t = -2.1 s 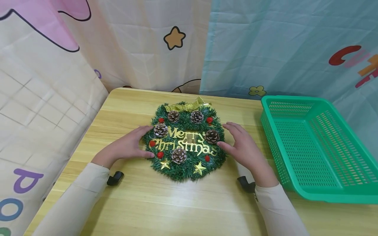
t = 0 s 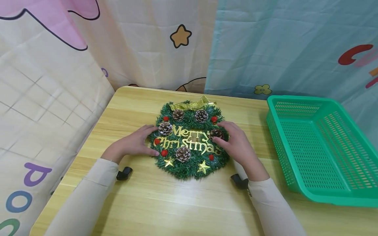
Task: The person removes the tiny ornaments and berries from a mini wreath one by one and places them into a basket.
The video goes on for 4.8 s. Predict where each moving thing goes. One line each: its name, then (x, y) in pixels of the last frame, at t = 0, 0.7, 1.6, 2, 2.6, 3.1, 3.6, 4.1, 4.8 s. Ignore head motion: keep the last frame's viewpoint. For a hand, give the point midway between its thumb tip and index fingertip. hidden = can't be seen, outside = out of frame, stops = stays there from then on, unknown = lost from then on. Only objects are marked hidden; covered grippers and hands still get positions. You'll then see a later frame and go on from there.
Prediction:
small brown pine cone: (217, 135) (217, 135) (218, 134) (218, 135) (218, 134) (218, 133) (218, 131) (220, 132) (226, 132)

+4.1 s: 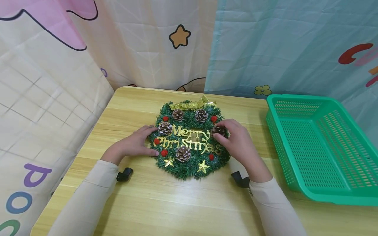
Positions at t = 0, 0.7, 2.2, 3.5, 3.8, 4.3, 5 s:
small brown pine cone: (220, 131) (226, 132) (251, 122) (290, 117) (293, 117) (297, 116) (299, 115)
right hand: (213, 131) (221, 132) (246, 122) (284, 117) (288, 116) (291, 113) (297, 111)

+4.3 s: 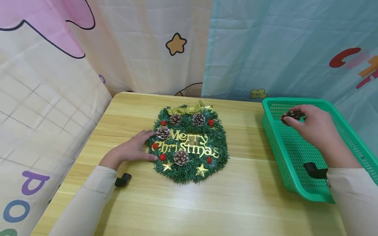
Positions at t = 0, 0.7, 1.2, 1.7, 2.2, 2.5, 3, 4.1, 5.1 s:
small brown pine cone: (291, 118) (293, 117) (290, 119) (283, 120) (283, 120) (282, 120) stops

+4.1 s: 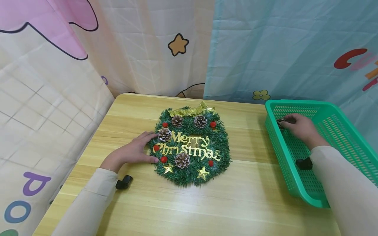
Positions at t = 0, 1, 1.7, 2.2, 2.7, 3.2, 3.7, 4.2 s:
right hand: (283, 120) (288, 116) (286, 107) (277, 104) (261, 106) (243, 118) (225, 130) (207, 139)

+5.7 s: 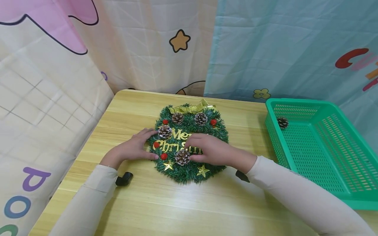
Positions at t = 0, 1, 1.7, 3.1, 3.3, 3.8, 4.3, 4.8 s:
right hand: (185, 154) (179, 158) (179, 159) (178, 159) (178, 160) (179, 159) (182, 157) (185, 156)

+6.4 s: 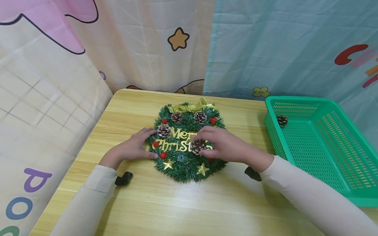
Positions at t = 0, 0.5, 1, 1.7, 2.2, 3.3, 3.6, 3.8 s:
white-tipped pine cone: (198, 146) (203, 142) (207, 140) (214, 133) (222, 127) (241, 119) (247, 118) (247, 118)
right hand: (194, 147) (201, 144) (205, 141) (212, 134) (220, 128) (240, 120) (245, 118) (246, 118)

